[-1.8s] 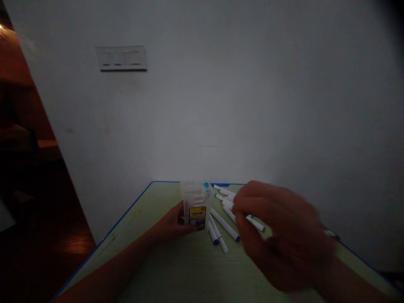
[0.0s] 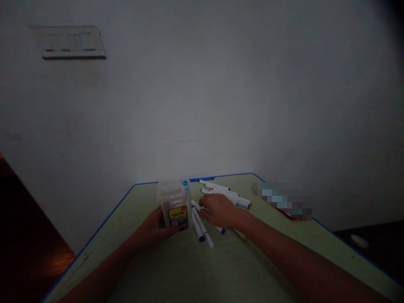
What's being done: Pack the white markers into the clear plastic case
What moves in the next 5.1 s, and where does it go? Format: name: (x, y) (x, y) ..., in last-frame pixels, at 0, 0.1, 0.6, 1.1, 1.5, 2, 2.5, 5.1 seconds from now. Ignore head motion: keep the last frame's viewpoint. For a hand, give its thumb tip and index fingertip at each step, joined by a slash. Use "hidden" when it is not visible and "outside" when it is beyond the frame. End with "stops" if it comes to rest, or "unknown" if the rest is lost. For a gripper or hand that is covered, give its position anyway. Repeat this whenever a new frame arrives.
white marker with black cap: (203, 229) (203, 229) (203, 229) (203, 229) (205, 228) (210, 187) (175, 195) (172, 200)
right hand: (203, 211)/(202, 210) (203, 209)/(204, 208) (212, 215)/(207, 211) (207, 209)/(204, 208) (201, 217)/(201, 216) (210, 183)/(207, 167) (173, 181)/(172, 184) (180, 182)/(178, 188)

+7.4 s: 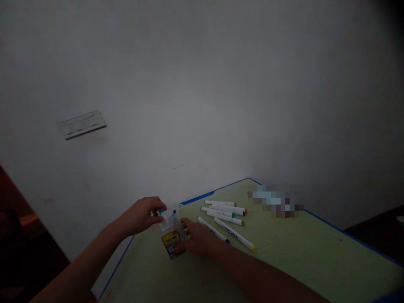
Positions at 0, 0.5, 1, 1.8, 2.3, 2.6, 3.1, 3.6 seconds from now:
left hand: (162, 219)/(165, 213) (164, 219)/(167, 218) (172, 214)/(175, 213) (167, 215)/(169, 214) (164, 215)/(164, 213) (169, 212)/(174, 207) (170, 218)/(176, 218) (172, 215)/(174, 216)

